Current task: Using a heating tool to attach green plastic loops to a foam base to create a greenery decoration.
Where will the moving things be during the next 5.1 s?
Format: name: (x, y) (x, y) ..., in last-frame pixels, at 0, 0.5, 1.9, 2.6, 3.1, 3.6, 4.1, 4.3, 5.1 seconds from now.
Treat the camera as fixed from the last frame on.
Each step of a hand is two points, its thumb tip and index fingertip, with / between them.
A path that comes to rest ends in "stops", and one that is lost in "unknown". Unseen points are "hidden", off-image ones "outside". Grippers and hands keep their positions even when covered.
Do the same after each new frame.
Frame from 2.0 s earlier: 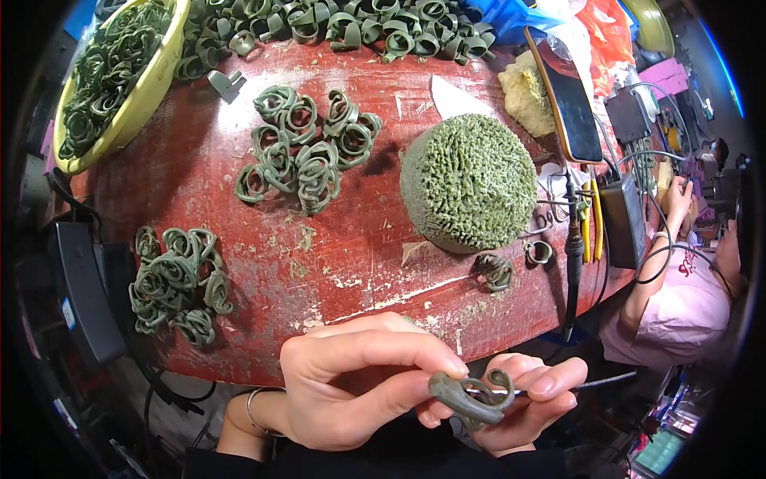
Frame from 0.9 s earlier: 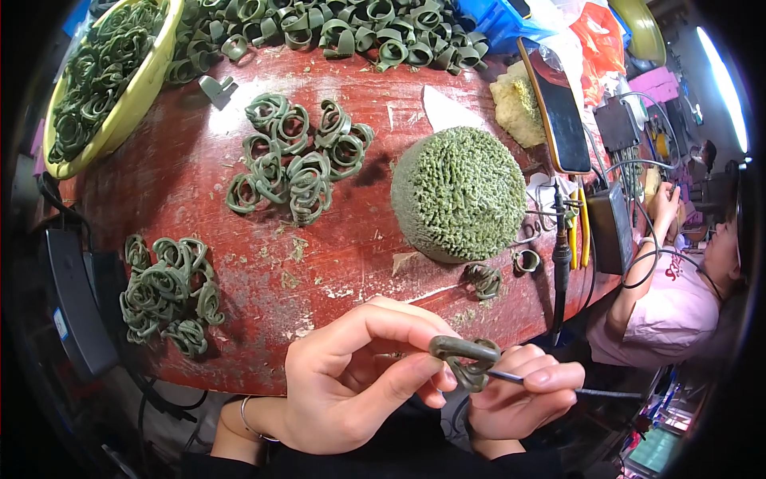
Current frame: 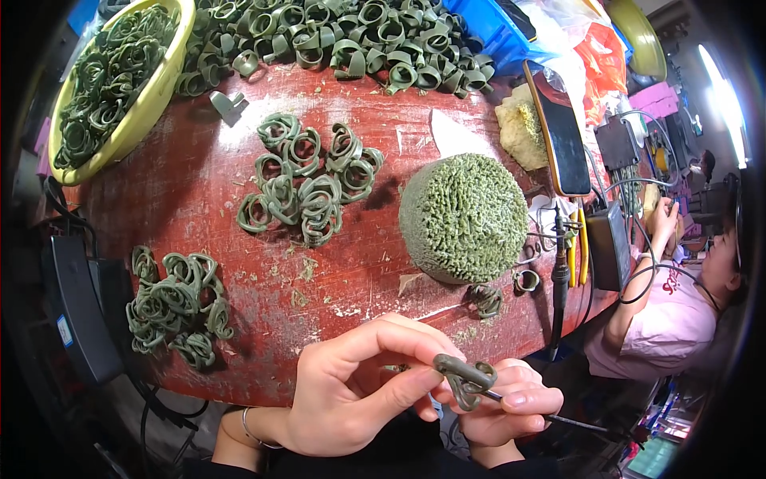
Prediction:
green coiled ring: (466, 378) (465, 367) (472, 371) (471, 367) (466, 386) (461, 378) (457, 385) (453, 378) (440, 381)
flat metal carving knife: (545, 416) (531, 427) (502, 433) (526, 442) (515, 389) (501, 382) (504, 384) (506, 380) (532, 380)
left hand: (432, 375)/(440, 355) (427, 371)/(426, 351) (432, 371)/(438, 354) (425, 372)/(432, 357) (439, 393)/(427, 369) (422, 388)/(438, 373) (427, 401)/(433, 384) (432, 396)/(439, 381) (419, 389)/(419, 384)
right hand: (530, 437)/(509, 396) (514, 431)/(509, 404) outside/(480, 430) outside/(536, 454) (479, 403)/(500, 373) (453, 397)/(483, 363) (468, 389)/(482, 359) (469, 385)/(481, 355) (485, 397)/(516, 344)

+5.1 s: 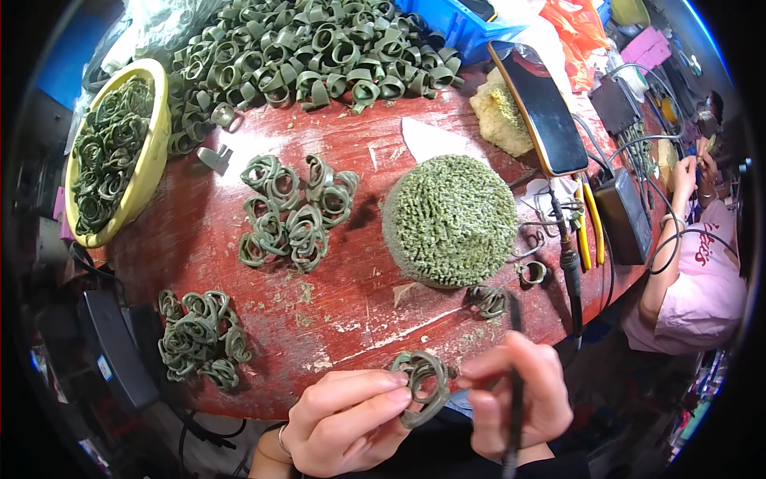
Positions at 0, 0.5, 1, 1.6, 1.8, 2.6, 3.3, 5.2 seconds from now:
green coiled ring: (424, 388) (444, 386) (443, 379) (453, 375) (455, 372) (451, 365) (446, 351) (397, 370)
flat metal carving knife: (516, 386) (548, 407) (549, 385) (548, 393) (541, 390) (543, 382) (563, 357) (455, 365)
left hand: (409, 395)/(395, 391) (404, 389)/(418, 398) (422, 382)/(417, 381) (413, 381)/(424, 381) (412, 381)/(423, 380) (422, 374)/(424, 372) (425, 375)/(413, 350) (397, 404)/(365, 345)
right hand: (466, 403)/(495, 349) (485, 398)/(504, 384) (534, 398)/(514, 374) (533, 399)/(519, 373) (538, 403)/(521, 377) (544, 389)/(529, 372) (590, 349)/(550, 351) (419, 353)/(425, 335)

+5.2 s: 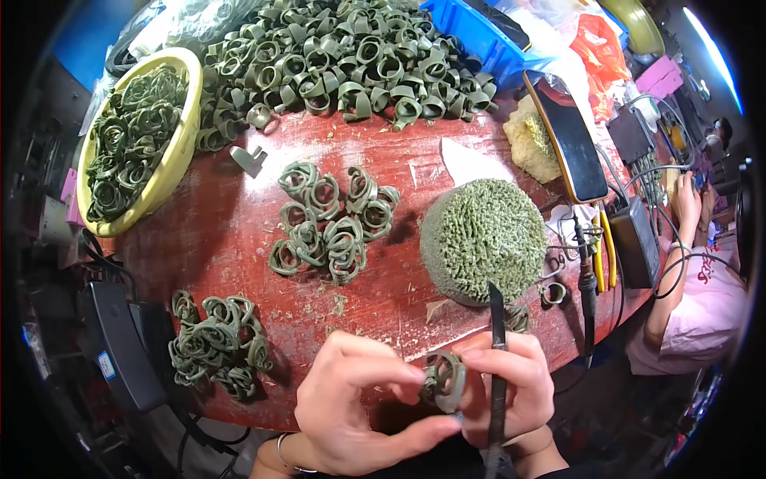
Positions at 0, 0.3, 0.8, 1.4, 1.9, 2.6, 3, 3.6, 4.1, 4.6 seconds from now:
green coiled ring: (445, 382) (456, 361) (461, 370) (462, 373) (466, 363) (461, 365) (462, 367) (459, 360) (462, 363) (466, 368)
flat metal carving knife: (498, 377) (516, 377) (580, 407) (642, 368) (597, 335) (647, 337) (642, 339) (637, 359) (628, 422) (627, 418)
black soldering iron: (586, 281) (586, 281) (586, 281) (586, 281) (585, 286) (596, 311) (592, 295) (586, 310) (570, 383) (573, 382)
left hand: (446, 415)/(418, 358) (451, 394)/(443, 367) (440, 399)/(443, 380) (427, 383)/(435, 367) (443, 386)/(443, 374) (436, 389)/(435, 373) (444, 390)/(436, 377) (444, 385)/(430, 372) (446, 383)/(437, 374) (448, 390)/(440, 378)
right hand: (460, 367)/(475, 348) (475, 365)/(495, 337) (551, 441)/(542, 395) (645, 319)/(630, 287) (588, 296)/(595, 282) (606, 334)/(609, 295) (620, 330)/(607, 288) (618, 347)/(611, 306) (601, 392)/(608, 376) (597, 397)/(605, 376)

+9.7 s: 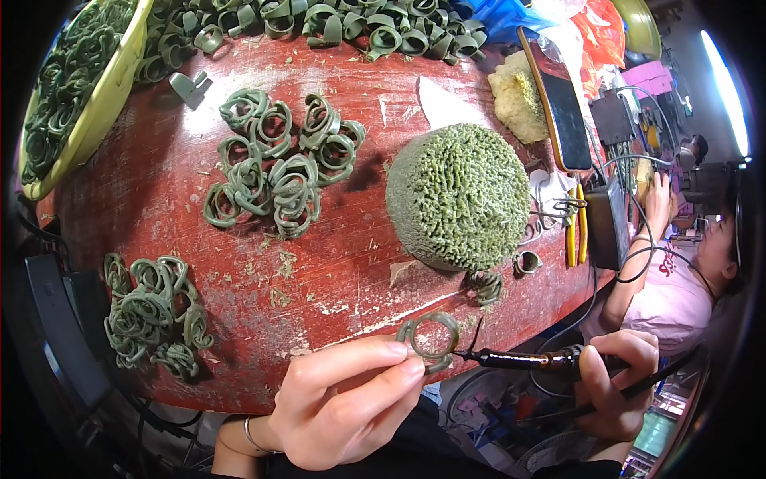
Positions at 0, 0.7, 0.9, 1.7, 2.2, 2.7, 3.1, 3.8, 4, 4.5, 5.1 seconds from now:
green coiled ring: (430, 339) (432, 338) (433, 342) (438, 348) (432, 337) (427, 329) (405, 334) (409, 374) (401, 382) (378, 430) (364, 435)
flat metal carving knife: (608, 400) (612, 396) (611, 396) (607, 400) (567, 355) (565, 350) (563, 296) (556, 405) (540, 413) (522, 473) outside
black soldering iron: (564, 360) (578, 355) (578, 357) (572, 361) (549, 317) (552, 312) (564, 244) (562, 252) stops
left hand: (413, 371)/(413, 363) (411, 370)/(412, 360) (419, 378)/(408, 360) (419, 378)/(406, 365) (413, 367)/(413, 358) (412, 361)/(412, 354) (381, 362)/(367, 349) (374, 386)/(386, 361) (371, 391)/(390, 366) (342, 411)/(354, 389) (327, 410)/(344, 393)
right hand: (585, 374)/(586, 354) (587, 371)/(601, 341) (588, 371)/(602, 340) (582, 375)/(596, 346) (530, 336)/(560, 303) (529, 323)/(553, 298) (553, 266)/(569, 252) (579, 387)/(571, 311) (555, 450)/(528, 372) outside/(521, 448) outside

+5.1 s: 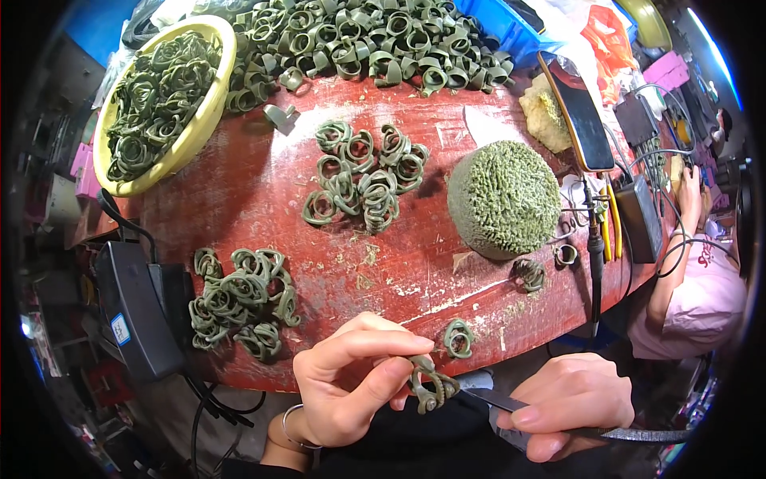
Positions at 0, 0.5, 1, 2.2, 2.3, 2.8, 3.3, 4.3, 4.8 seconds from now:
green coiled ring: (431, 384) (434, 387) (452, 379) (486, 350) (484, 352) (492, 353) (483, 350) (492, 356) (492, 350)
flat metal carving knife: (563, 425) (559, 422) (562, 410) (572, 383) (568, 384) (567, 384) (570, 372) (569, 359) (583, 375)
left hand: (402, 361)/(417, 345) (411, 361)/(421, 349) (415, 360)/(431, 338) (472, 394)/(455, 356) (468, 396)/(451, 358) (455, 379)/(456, 308) (449, 358)/(457, 324) (459, 365)/(477, 330) (462, 358)/(468, 331)
right hand: (514, 458)/(525, 413) (508, 461)/(524, 411) (532, 445)/(543, 398) (562, 376)/(495, 390) (555, 369)/(494, 380) (553, 368)/(496, 370) (559, 355)/(504, 361) (595, 372)/(557, 349) (569, 365)/(496, 396)

